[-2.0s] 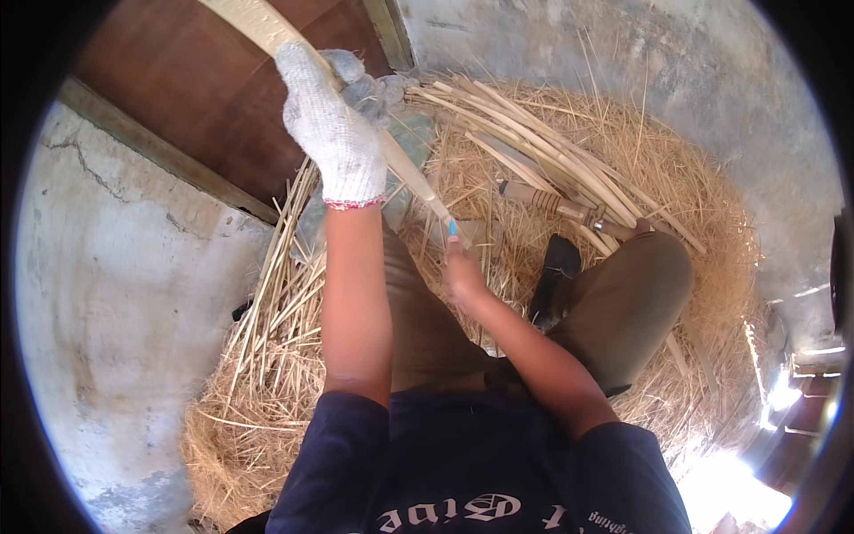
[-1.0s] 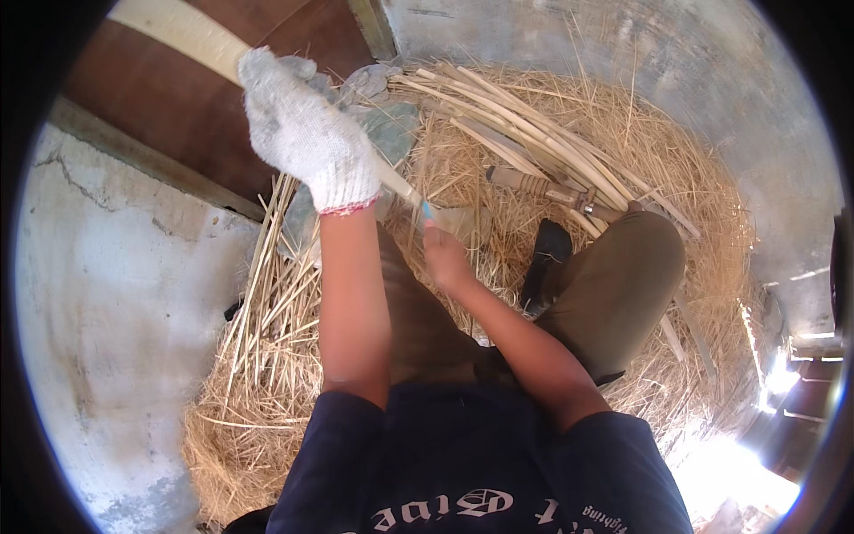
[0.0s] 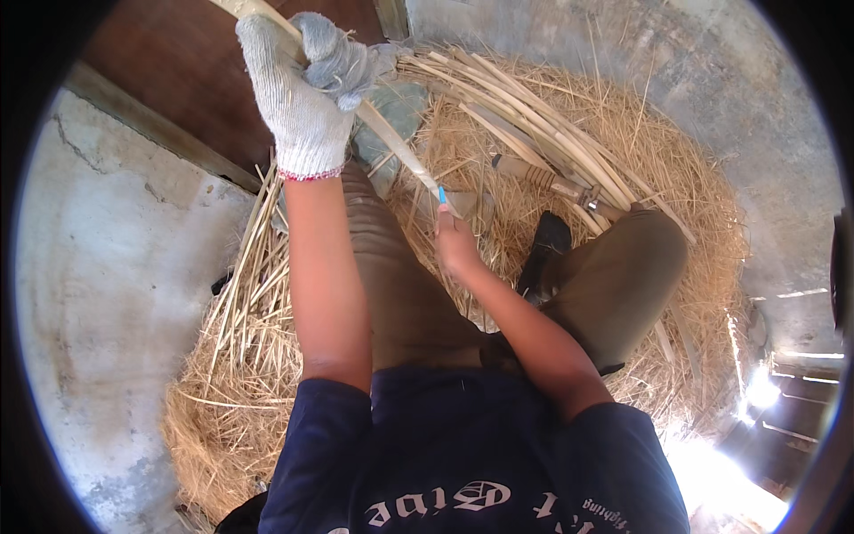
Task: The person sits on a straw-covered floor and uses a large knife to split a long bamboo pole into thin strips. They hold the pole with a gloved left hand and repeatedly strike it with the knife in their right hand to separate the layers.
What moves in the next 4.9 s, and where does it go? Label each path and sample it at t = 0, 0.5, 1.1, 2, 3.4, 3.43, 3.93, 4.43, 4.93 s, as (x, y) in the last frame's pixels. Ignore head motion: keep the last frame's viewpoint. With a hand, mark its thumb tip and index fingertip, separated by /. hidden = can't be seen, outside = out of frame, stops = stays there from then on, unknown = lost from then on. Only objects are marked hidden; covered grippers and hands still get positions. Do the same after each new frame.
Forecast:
long flat bamboo strip: (366, 111) (374, 112) (397, 108) (427, 107) (399, 115) (399, 115) (382, 114) (404, 107) (404, 110)
small blue utility knife: (442, 198) (436, 190) (440, 187) (460, 208) (439, 184) (437, 182) (436, 188) (450, 192) (443, 185)
left hand: (237, 30)/(313, 60) (236, 28)/(311, 62) (272, 2)/(344, 42) outside/(402, 21) (277, 14)/(355, 52) (276, 16)/(354, 54) (250, 37)/(334, 63) (287, 6)/(360, 51) (288, 9)/(361, 36)

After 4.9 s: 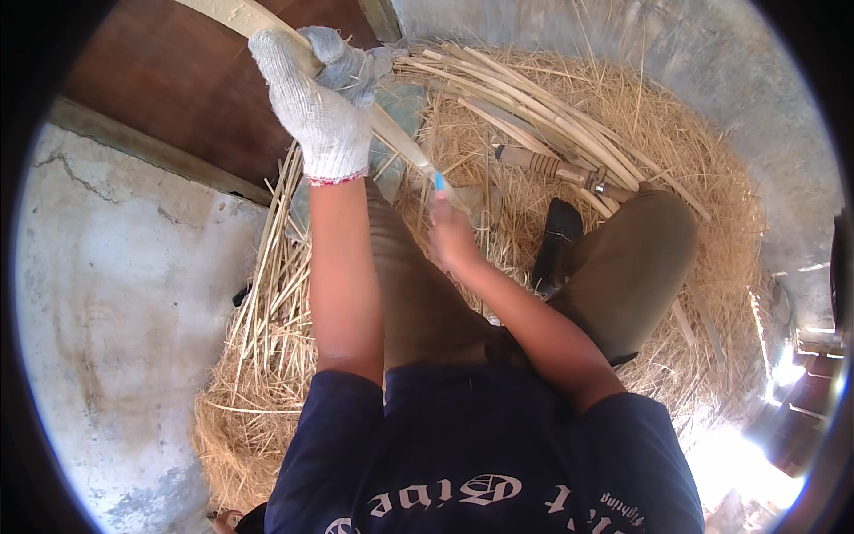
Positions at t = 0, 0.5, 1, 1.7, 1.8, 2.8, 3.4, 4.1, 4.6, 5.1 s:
long flat bamboo strip: (376, 117) (380, 127) (361, 122) (390, 121) (400, 123) (364, 129) (297, 128) (311, 83) (317, 91) (338, 78)
small blue utility knife: (439, 184) (439, 189) (445, 195) (461, 203) (455, 193) (464, 259) stops
large wooden-handled knife: (584, 180) (584, 180) (584, 180) (584, 180) (584, 180) (581, 180) (576, 95) (611, 51) (575, 26) (619, 4)
wooden knife sheath: (542, 166) (542, 166) (542, 166) (542, 166) (542, 166) (536, 164) (531, 107) (525, 103) (466, 15) (445, 11)
left hand: (249, 44)/(327, 54) (248, 54)/(321, 57) (230, 61)/(301, 75) (263, 39)/(333, 46) (267, 36)/(340, 43) (266, 55)/(326, 51) (230, 86)/(275, 77) (274, 39)/(312, 41) (266, 35)/(302, 42) (360, 58)/(357, 60)
right hand: (439, 193)/(433, 227) (441, 199)/(431, 228) (441, 199)/(434, 231) (454, 204)/(452, 228) (453, 202)/(450, 224) (570, 190)/(578, 185) (602, 102)/(609, 94) (676, 39)/(670, 8) (661, 44)/(663, 36) (699, 28)/(696, 14)

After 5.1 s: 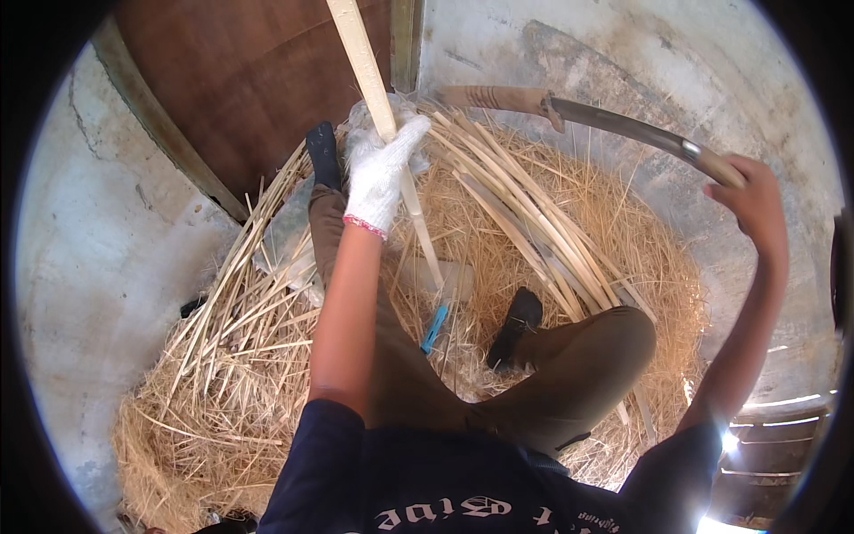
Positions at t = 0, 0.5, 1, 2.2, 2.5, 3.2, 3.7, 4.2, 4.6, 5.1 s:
long flat bamboo strip: (387, 131) (364, 89) (348, 106) (389, 157) (376, 149) (431, 152) (442, 148) (422, 159) (395, 161) (385, 161)
large wooden-handled knife: (638, 131) (631, 219) (775, 263) (481, 289) (478, 277) (503, 286) (532, 270) (521, 295) (493, 292) (501, 277)
wooden knife sheath: (496, 97) (441, 116) (409, 124) (482, 246) stops
left hand: (419, 121)/(409, 118) (395, 60)/(393, 81) (366, 77)/(366, 87) (410, 138)/(419, 140) (403, 126)/(416, 120) (434, 74)/(437, 90) (451, 70)/(462, 91) (399, 76)/(424, 102) (361, 82)/(390, 108) (353, 89)/(383, 112)
right hand: (707, 185)/(708, 172) (706, 297)/(712, 280) (742, 344)/(746, 343) (480, 304)/(491, 311) (483, 306)/(488, 314) (458, 315)/(466, 325) (471, 310)/(475, 316) (455, 324)/(464, 334) (444, 332)/(452, 338) (457, 323)/(463, 326)

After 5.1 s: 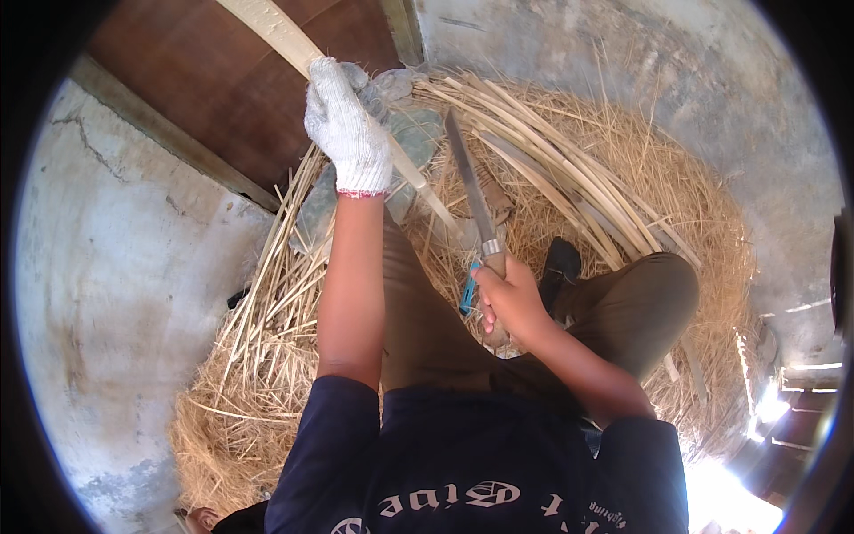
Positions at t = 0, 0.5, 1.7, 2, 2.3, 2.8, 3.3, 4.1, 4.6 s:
long flat bamboo strip: (367, 120) (366, 120) (357, 116) (351, 119) (357, 111) (365, 106) (360, 108) (361, 104) (347, 114)
large wooden-handled knife: (476, 203) (488, 185) (490, 208) (463, 230) (454, 231) (474, 203) (463, 216) (456, 225) (466, 211)
left hand: (321, 65)/(355, 78) (316, 69)/(351, 82) (314, 66)/(348, 77) (306, 67)/(340, 77) (319, 59)/(352, 71) (325, 56)/(355, 68) (320, 57)/(351, 67) (322, 54)/(351, 65) (303, 71)/(334, 82)
right hand: (476, 272)/(484, 276) (474, 266)/(480, 266) (485, 295)/(492, 298) (479, 301)/(487, 302) (472, 303)/(482, 304) (480, 290)/(490, 300) (481, 291)/(492, 297) (479, 293)/(488, 297) (484, 288)/(491, 291)

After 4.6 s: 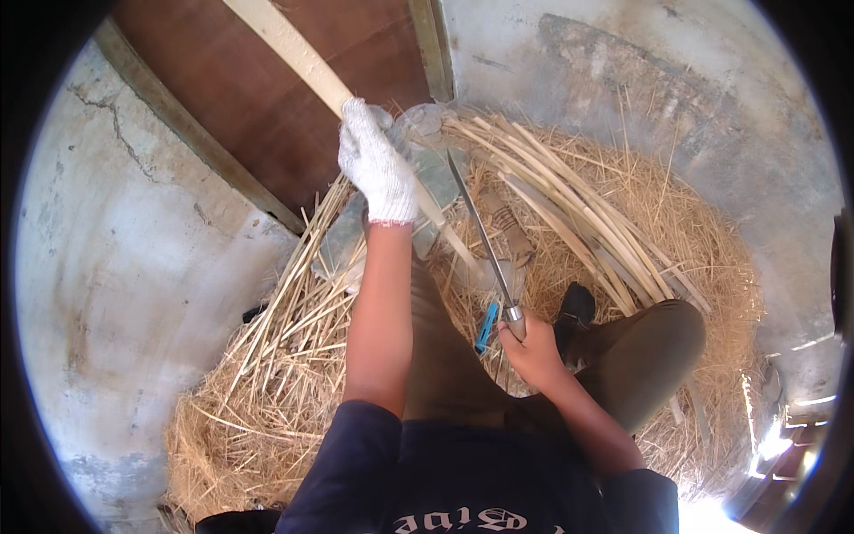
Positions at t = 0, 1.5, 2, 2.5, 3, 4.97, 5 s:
long flat bamboo strip: (387, 154) (379, 153) (327, 207) (250, 283) (241, 325) (355, 239) (359, 239)
large wooden-handled knife: (490, 254) (495, 290) (471, 258) (470, 248) (464, 256) (475, 241) (474, 240)
left hand: (348, 107)/(376, 121) (323, 105)/(367, 121) (202, 194)/(282, 195) (99, 379)/(144, 363) (77, 453)/(113, 444) (201, 302)/(262, 261) (203, 301)/(263, 260)
right hand: (502, 328)/(508, 331) (492, 345)/(500, 348) (499, 332)/(513, 327) (501, 319)/(517, 314) (496, 324)/(509, 316) stops

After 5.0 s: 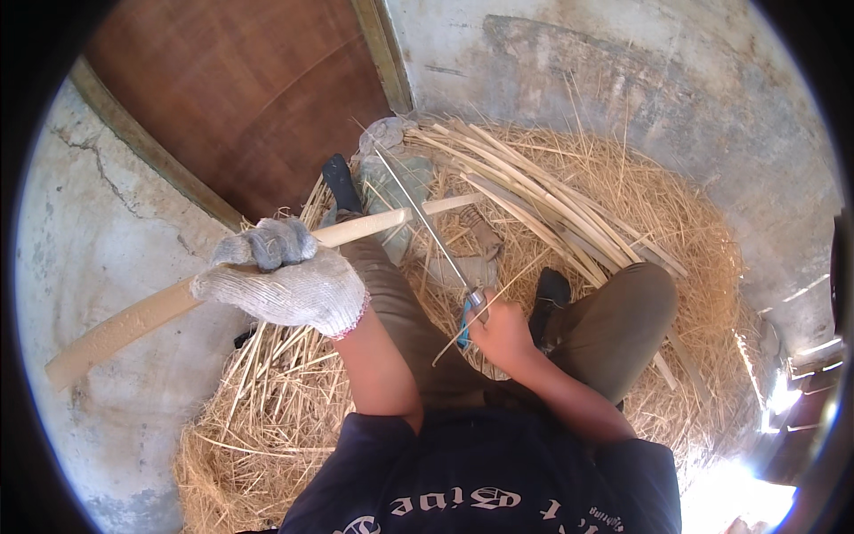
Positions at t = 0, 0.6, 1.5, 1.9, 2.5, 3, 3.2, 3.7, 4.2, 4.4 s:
long flat bamboo strip: (318, 239) (287, 259) (252, 278) (244, 285) (309, 229) (350, 192) (365, 177) (402, 155) (395, 152) (389, 151)
large wooden-handled knife: (436, 238) (418, 246) (442, 240) (459, 236) (479, 228) (478, 245) (457, 261) (463, 252) (458, 258) (479, 241)
left hand: (193, 303)/(241, 264) (170, 340)/(206, 291) (140, 368)/(178, 319) (139, 374)/(173, 340) (254, 222)/(301, 223) (317, 154)/(340, 155) (342, 131)/(361, 132) (391, 92)/(403, 101) (377, 93)/(394, 108) (368, 93)/(386, 109)
right hand: (468, 316)/(480, 299) (467, 321)/(479, 309) (467, 318)/(478, 307) (479, 306)/(491, 303) (488, 296)/(499, 304) (478, 307)/(489, 317) (463, 321)/(476, 332) (473, 310)/(483, 321) (471, 320)/(482, 331) (478, 314)/(489, 327)

